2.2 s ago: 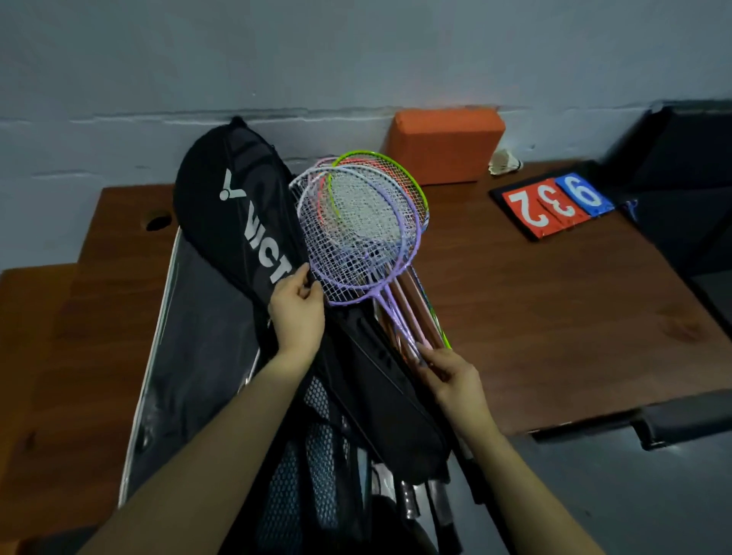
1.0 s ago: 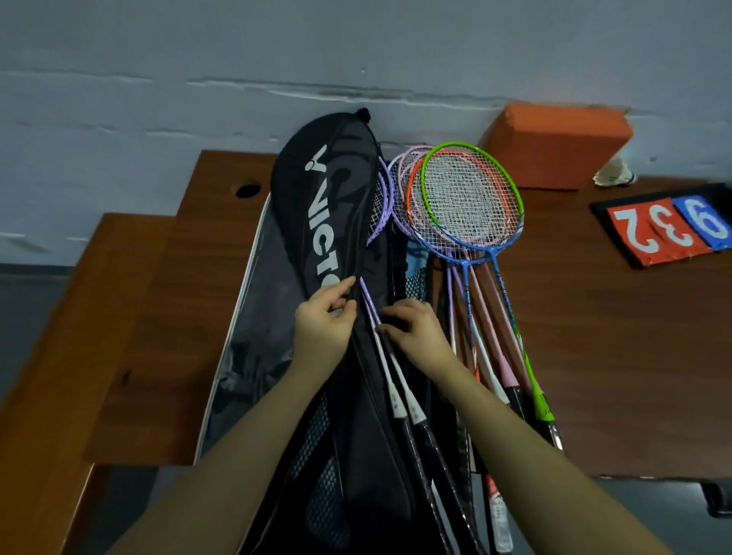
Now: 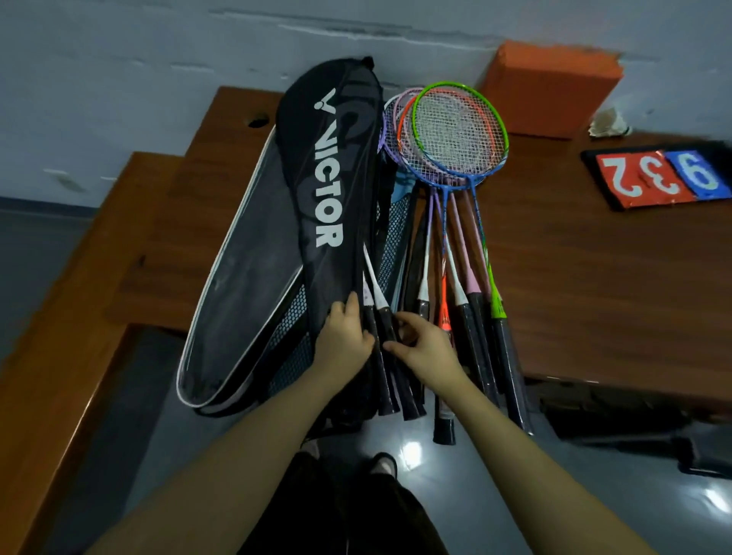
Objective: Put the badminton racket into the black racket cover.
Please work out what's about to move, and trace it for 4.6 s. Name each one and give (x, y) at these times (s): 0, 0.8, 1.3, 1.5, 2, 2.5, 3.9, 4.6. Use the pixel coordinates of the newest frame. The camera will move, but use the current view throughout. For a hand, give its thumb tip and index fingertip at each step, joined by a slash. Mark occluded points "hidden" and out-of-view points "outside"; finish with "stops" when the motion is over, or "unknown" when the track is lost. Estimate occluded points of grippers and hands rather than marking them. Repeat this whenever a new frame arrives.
black Victor racket cover: (334, 223) (310, 229) (300, 228) (296, 224) (284, 207) (259, 214) (291, 223) (328, 207)
pair of purple and white rackets: (367, 257) (345, 256) (329, 254) (318, 245) (308, 246) (285, 242) hidden hidden
left hand: (367, 329)/(353, 290) (327, 333)/(326, 297) (316, 323)/(311, 287) (309, 308)/(303, 276) (323, 292)/(329, 273) (296, 386)/(305, 325) (307, 308)/(321, 283) (315, 207)/(300, 193)
right hand: (383, 341)/(390, 310) (362, 351)/(383, 330) (358, 355)/(356, 337) (353, 348)/(345, 329) (343, 305)/(337, 288) (333, 300)/(326, 284) (332, 344)/(344, 330) (356, 204)/(371, 197)

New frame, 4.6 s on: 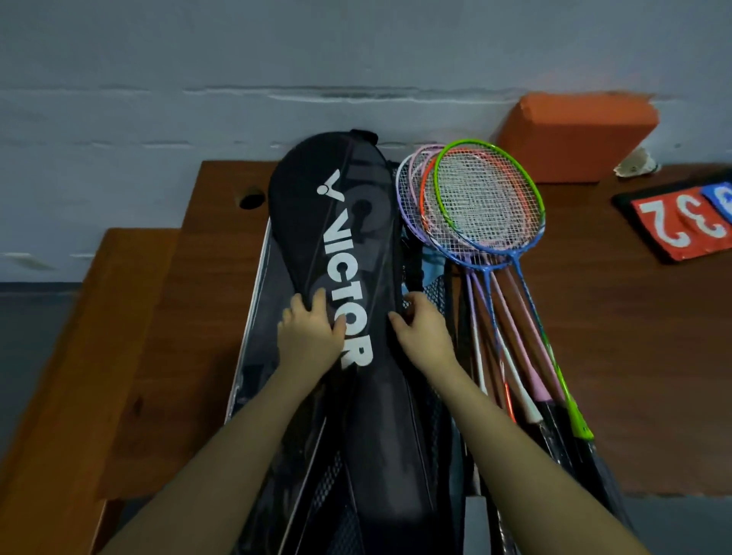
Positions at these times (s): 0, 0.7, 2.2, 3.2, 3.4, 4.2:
black Victor racket cover: (357, 315) (313, 327) (286, 325) (275, 338) (277, 342) (293, 358)
left hand: (342, 319)/(319, 298) (301, 330)/(276, 303) (276, 280)/(254, 252) (268, 262)/(258, 233) (277, 265)/(266, 233) (286, 212)/(301, 209)
right hand: (391, 310)/(404, 294) (353, 310)/(355, 279) (308, 250)/(303, 233) (276, 193)/(271, 180) (292, 236)/(290, 220) (326, 262)/(323, 250)

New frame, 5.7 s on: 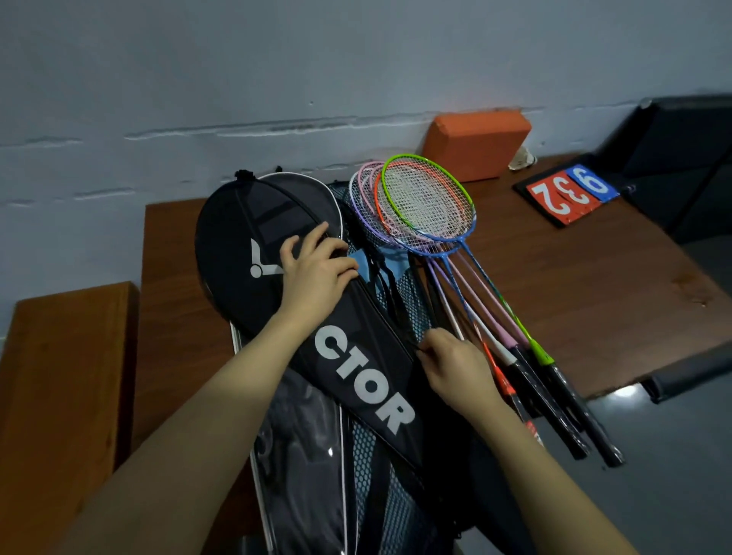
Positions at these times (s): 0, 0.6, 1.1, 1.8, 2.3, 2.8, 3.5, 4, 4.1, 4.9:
black Victor racket cover: (349, 349) (377, 373) (404, 382) (388, 373) (386, 364) (419, 388) (459, 394) (420, 364) (407, 361) (395, 397)
left hand: (352, 272)/(353, 271) (393, 343)/(397, 340) (418, 345)/(418, 345) (399, 347)/(397, 342) (384, 321)/(384, 313) (440, 364)/(441, 355) (518, 391)/(512, 387) (491, 371)/(486, 368) (471, 378)/(463, 356) (420, 416)/(362, 402)
right hand: (422, 351)/(425, 355) (423, 361)/(426, 362) (455, 370)/(455, 372) (436, 364)/(422, 357) (473, 400)/(460, 395) (496, 396)/(484, 392) (546, 406)/(536, 403) (555, 407)/(547, 407) (531, 404)/(520, 390) (450, 413)/(435, 366)

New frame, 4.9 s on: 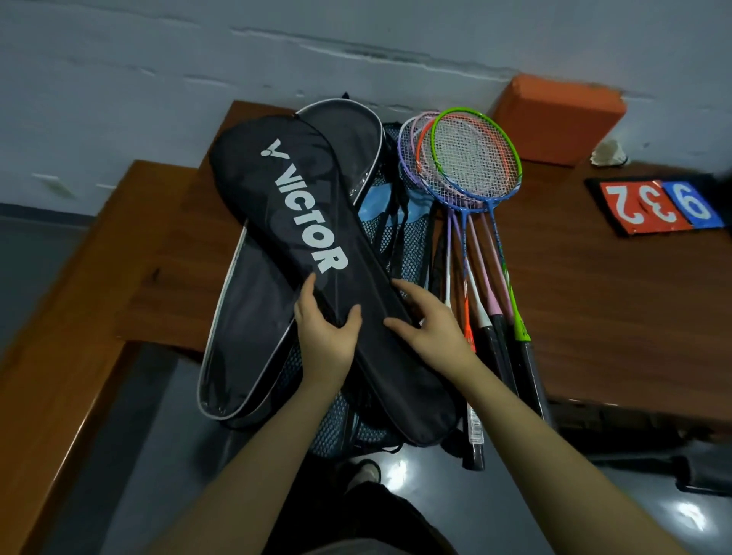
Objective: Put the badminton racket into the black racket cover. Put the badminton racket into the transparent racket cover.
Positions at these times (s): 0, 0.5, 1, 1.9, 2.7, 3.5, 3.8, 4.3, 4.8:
black Victor racket cover: (326, 257) (283, 244) (204, 230) stops
transparent racket cover with white piping: (263, 280) (263, 280) (263, 280) (263, 280) (309, 254) (308, 251) (306, 237) (344, 238) (343, 261)
left hand: (357, 307)/(313, 275) (278, 276)/(268, 247) (169, 249)/(159, 218) (217, 301)/(212, 275) (192, 272)/(182, 247) (238, 262)/(243, 239) (279, 208)/(278, 175) (361, 207)/(356, 169) (383, 204)/(396, 182)
right hand: (386, 318)/(392, 277) (322, 293)/(326, 259) (199, 271)/(219, 239) (315, 278)/(329, 264) (256, 273)/(272, 265) (300, 252)/(301, 241) (295, 222)/(291, 202) (378, 215)/(372, 196) (406, 234)/(412, 203)

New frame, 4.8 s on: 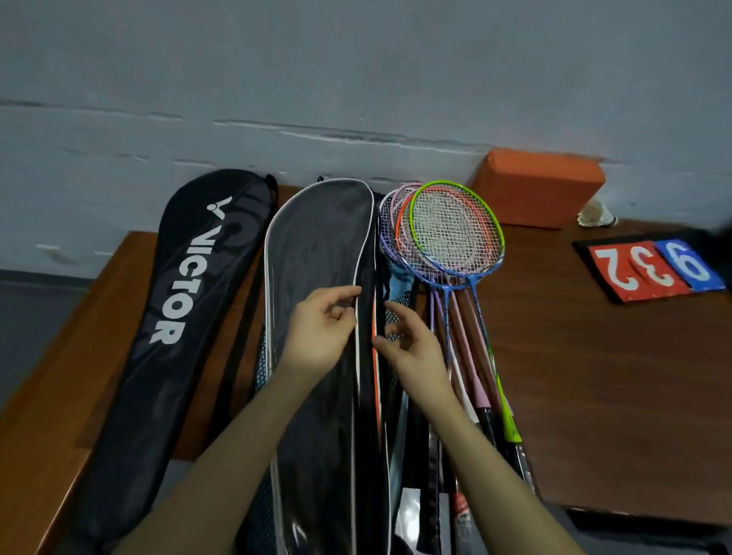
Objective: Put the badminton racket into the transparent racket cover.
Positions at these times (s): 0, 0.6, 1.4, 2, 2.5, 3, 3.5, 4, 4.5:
transparent racket cover with white piping: (320, 349) (326, 323) (342, 332) (344, 334) (349, 332) (346, 327) (350, 324) (358, 333) (368, 328)
pair of green and orange rackets: (465, 323) (465, 323) (465, 323) (466, 326) (459, 328) (450, 323) (463, 314) (483, 311) (506, 378)
left hand: (347, 311)/(360, 288) (358, 304)/(343, 277) (326, 316)/(316, 290) (358, 318)/(353, 283) (373, 318)/(367, 286) (368, 317)/(364, 283) (364, 304)/(360, 275) (367, 287)/(359, 259) (397, 300)/(387, 275)
right hand: (375, 338)/(380, 304) (366, 310)/(354, 292) (407, 330)/(388, 306) (442, 339)/(439, 321) (462, 351)/(464, 337) (441, 333)/(455, 311) (458, 332)/(468, 295) (479, 329)/(488, 296) (507, 393)/(504, 365)

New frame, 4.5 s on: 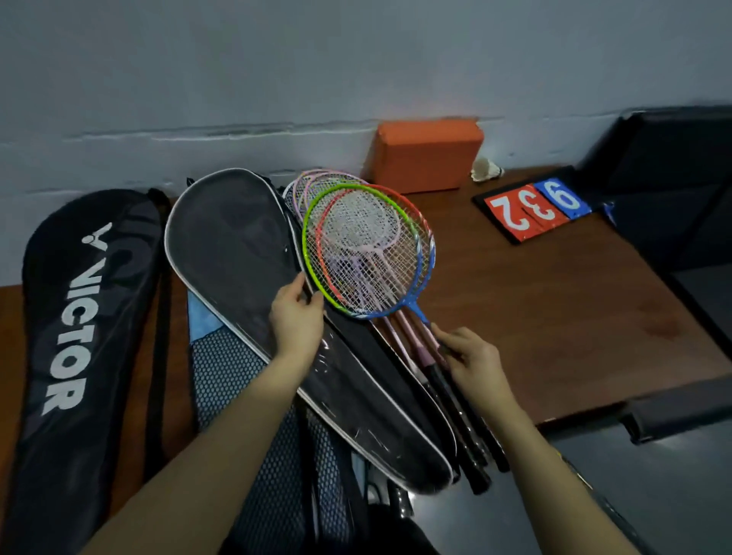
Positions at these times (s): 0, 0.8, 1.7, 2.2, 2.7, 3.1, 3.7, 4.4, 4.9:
transparent racket cover with white piping: (297, 326) (285, 326) (239, 315) (244, 329) (263, 345) (268, 364) (256, 369) (244, 374) (262, 369)
pair of green and orange rackets: (437, 335) (365, 363) (278, 314) (287, 316) (298, 335) (300, 340) (283, 357) (260, 372) (282, 391)
left hand: (318, 291)/(302, 268) (313, 313)/(303, 284) (251, 317)/(243, 286) (293, 318)/(267, 289) (341, 450)/(300, 406) (326, 455)/(309, 417) (321, 451)/(305, 416) (317, 438)/(298, 399) (327, 404)/(307, 374)
right hand: (438, 349)/(430, 325) (373, 383)/(360, 355) (294, 282)/(274, 297) (339, 359)/(336, 341) (385, 439)/(386, 404) (389, 460)/(392, 416) (413, 441)/(386, 443) (381, 474)/(355, 431) outside/(406, 422)

